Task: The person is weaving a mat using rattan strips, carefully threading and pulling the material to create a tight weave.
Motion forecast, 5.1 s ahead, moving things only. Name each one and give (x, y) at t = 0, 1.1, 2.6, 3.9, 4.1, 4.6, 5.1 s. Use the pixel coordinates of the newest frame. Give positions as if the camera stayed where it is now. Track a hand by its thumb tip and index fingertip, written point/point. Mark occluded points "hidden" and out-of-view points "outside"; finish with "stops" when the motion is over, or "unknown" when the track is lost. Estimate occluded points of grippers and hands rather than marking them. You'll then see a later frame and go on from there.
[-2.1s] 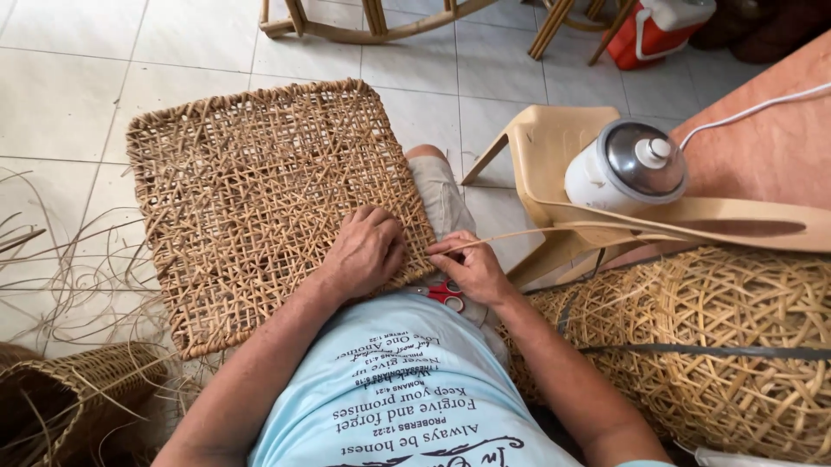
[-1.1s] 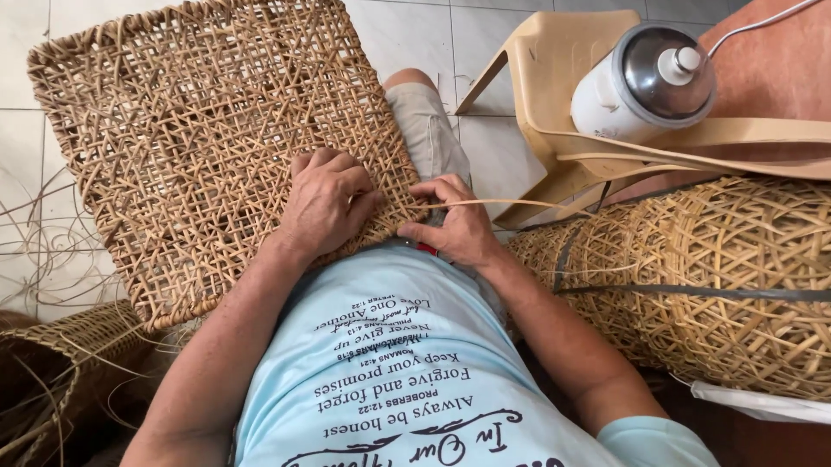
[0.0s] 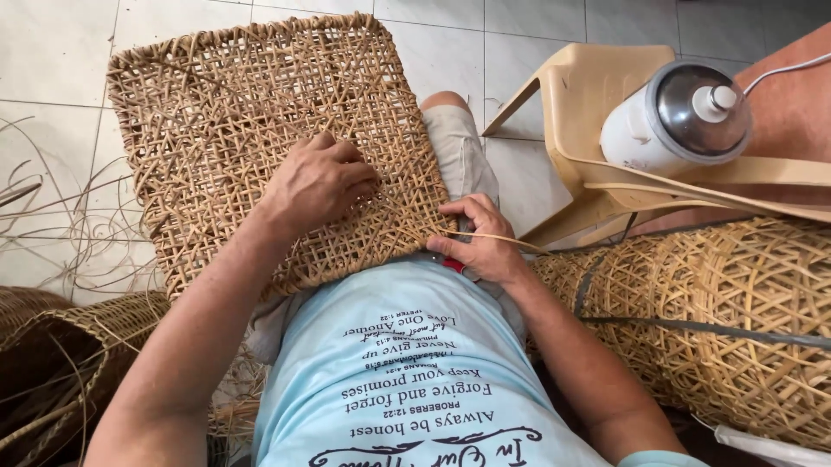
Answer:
square woven rattan mat: (273, 149) (277, 166) (278, 161) (275, 157) (274, 133) (261, 134) (269, 135)
long thin rattan strip: (487, 236) (487, 239) (495, 255) (512, 231) (498, 228) (445, 221) (407, 215)
left hand: (370, 186)/(369, 178) (289, 89)/(291, 78) (92, 25)/(103, 21) (96, 70)/(121, 26) (278, 187)/(295, 172) (383, 208)/(375, 200) (357, 191)/(339, 192)
right hand: (427, 245)/(440, 210) (432, 250)/(444, 218) (435, 252)/(442, 217) (477, 232)/(478, 201) (499, 264)/(501, 233) (443, 225)/(439, 211) (447, 229)/(441, 225)

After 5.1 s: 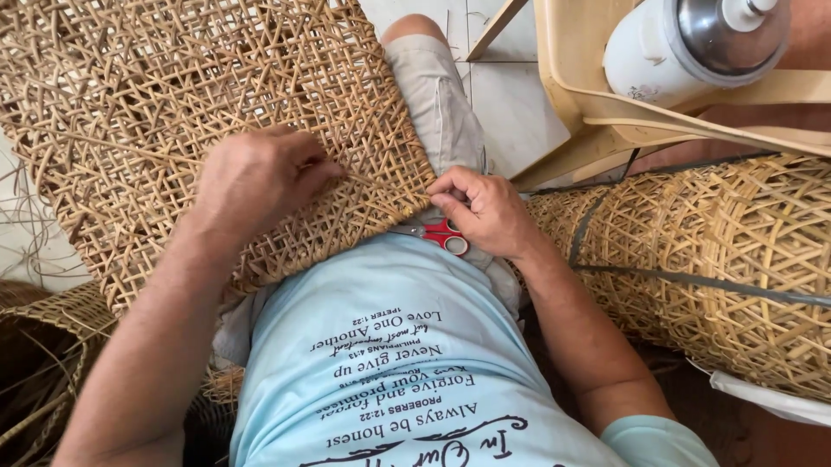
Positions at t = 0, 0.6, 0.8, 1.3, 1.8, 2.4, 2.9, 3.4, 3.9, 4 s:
square woven rattan mat: (208, 106) (183, 124) stops
long thin rattan strip: (390, 189) (379, 185) (384, 156) (399, 125) (592, 151) (615, 165) (612, 216) (606, 283) (604, 259) (607, 290)
left hand: (328, 165)/(307, 167) (396, 156)/(335, 159) (377, 134)/(318, 147) (214, 86)/(201, 117) (368, 116)/(349, 120) (324, 146)/(331, 138) (303, 156)/(344, 147) (342, 169)/(368, 151) (354, 163)/(362, 154) (361, 177)/(368, 156)
right hand: (437, 201)/(429, 197) (383, 193)/(347, 179) (425, 176)/(397, 184) (512, 97)/(456, 150) (454, 118)/(430, 108) (440, 133)/(416, 131) (431, 145)/(407, 138) (427, 152)/(401, 148) (425, 163)/(400, 153) (425, 168)/(403, 159)

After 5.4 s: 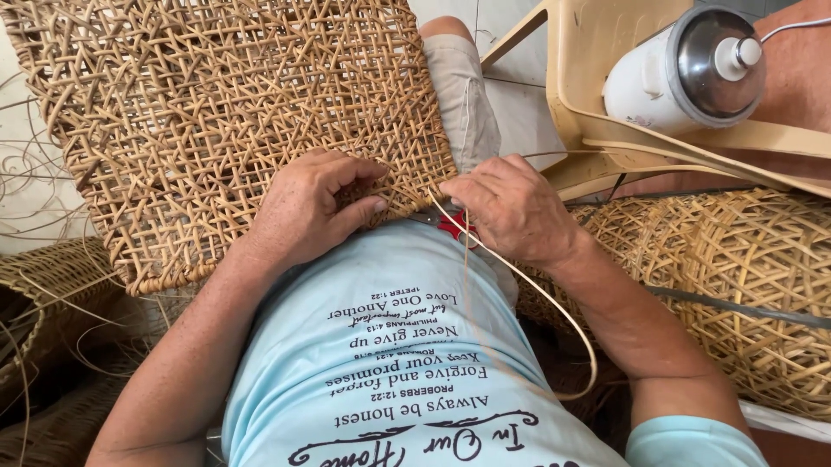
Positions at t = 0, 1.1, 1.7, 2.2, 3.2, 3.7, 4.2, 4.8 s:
square woven rattan mat: (231, 93) (234, 87) (237, 90) (236, 88) (236, 72) (244, 74) (251, 77) (240, 68)
long thin rattan strip: (578, 337) (678, 201) (595, 264) (569, 254) (599, 211) (587, 158) (481, 180) (474, 174)
left hand: (380, 207)/(379, 177) (401, 181)/(398, 172) (405, 168)/(391, 172) (405, 172)/(394, 168) (359, 156)/(363, 159) (351, 150)/(356, 152) unknown
right hand: (455, 192)/(450, 187) (475, 149)/(455, 156) (458, 159)/(440, 158) (455, 158)/(437, 157) (419, 198)/(426, 151) (424, 178)/(426, 171) (426, 180)/(430, 174) (442, 189)/(447, 159)

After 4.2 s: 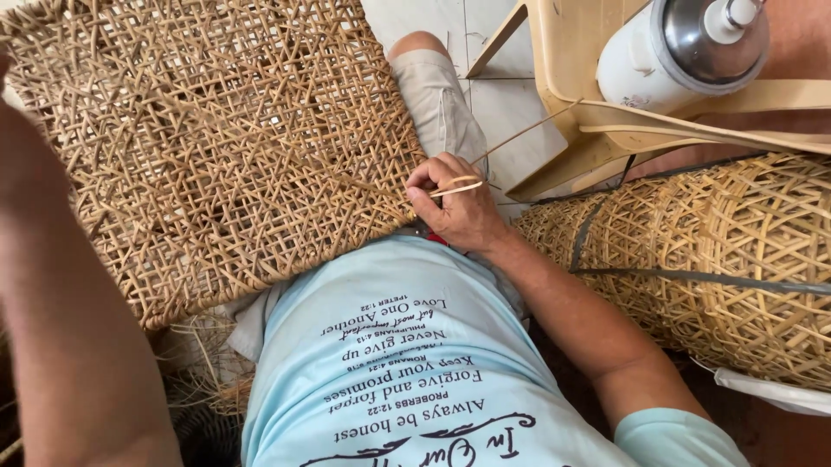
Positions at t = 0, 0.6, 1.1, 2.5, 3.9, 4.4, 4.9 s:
square woven rattan mat: (221, 119) (211, 112) (212, 111) (244, 107) (224, 108) (210, 119) (210, 119)
long thin rattan strip: (461, 185) (453, 180) (450, 176) (293, 134) (378, 179) (325, 136) (330, 112)
right hand: (406, 192)/(410, 186) (422, 199)/(423, 169) (419, 200)/(423, 171) (422, 200)/(428, 175) (429, 190)/(418, 185) (393, 168)/(377, 130) (436, 152)/(423, 161)

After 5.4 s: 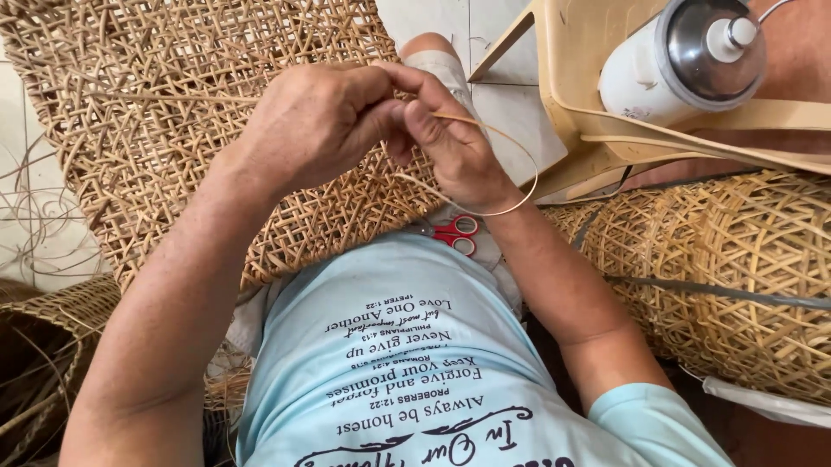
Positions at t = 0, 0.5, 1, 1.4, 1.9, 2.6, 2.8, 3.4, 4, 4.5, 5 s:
square woven rattan mat: (223, 106) (223, 106) (223, 106) (223, 106) (223, 106) (223, 106) (223, 106) (223, 106) (215, 124) stops
long thin rattan strip: (532, 162) (547, 151) (586, 172) (589, 174) (553, 239) (564, 264) (580, 262) (323, 192) (245, 84) (204, 116) (202, 121)
left hand: (401, 105)/(381, 118) (378, 121)/(359, 135) (342, 133)/(339, 142) (243, 111)/(296, 113) (327, 146)/(337, 143) (349, 180)/(350, 174) (350, 173)/(352, 168) (346, 149)/(352, 132) (370, 195)/(369, 148) (377, 208)/(376, 161) (376, 207)/(376, 158)
right hand: (414, 111)/(376, 70) (421, 125)/(399, 126) (435, 135)/(409, 139) (445, 138)/(424, 143) (435, 134)/(408, 119) (417, 141)/(393, 131) (414, 156)/(394, 147) (457, 177)/(445, 175) (435, 175)/(430, 186) (420, 161)/(432, 184) (402, 164)/(420, 178)

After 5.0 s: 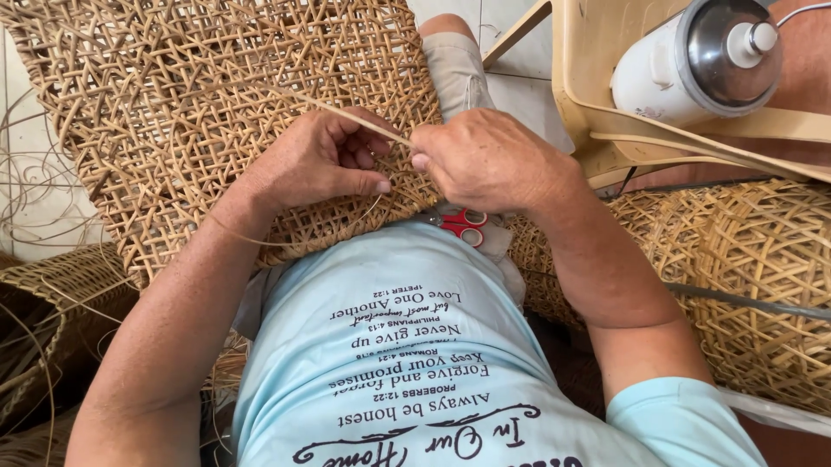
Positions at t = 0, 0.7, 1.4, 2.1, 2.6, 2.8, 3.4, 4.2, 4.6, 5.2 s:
long thin rattan strip: (214, 93) (191, 94) (364, 160) (333, 196) (307, 82) (295, 107) (258, 144) (438, 236) (520, 234) (531, 247)
left hand: (388, 195)/(390, 145) (390, 197)/(393, 144) (386, 189)/(387, 148) (378, 169)/(386, 152) (386, 173)/(396, 158) (386, 172)/(397, 155) (398, 149)/(387, 145) (380, 149)/(392, 138) (385, 141)/(393, 140) (391, 146)/(383, 122)
right hand: (418, 152)/(434, 169) (403, 151)/(417, 169) (446, 184)/(433, 183) (445, 191)/(429, 184) (450, 192)/(437, 186) (447, 188)/(433, 182) (428, 177)/(417, 169) (391, 187)/(404, 153) (400, 168)/(409, 161) (406, 168)/(407, 160)

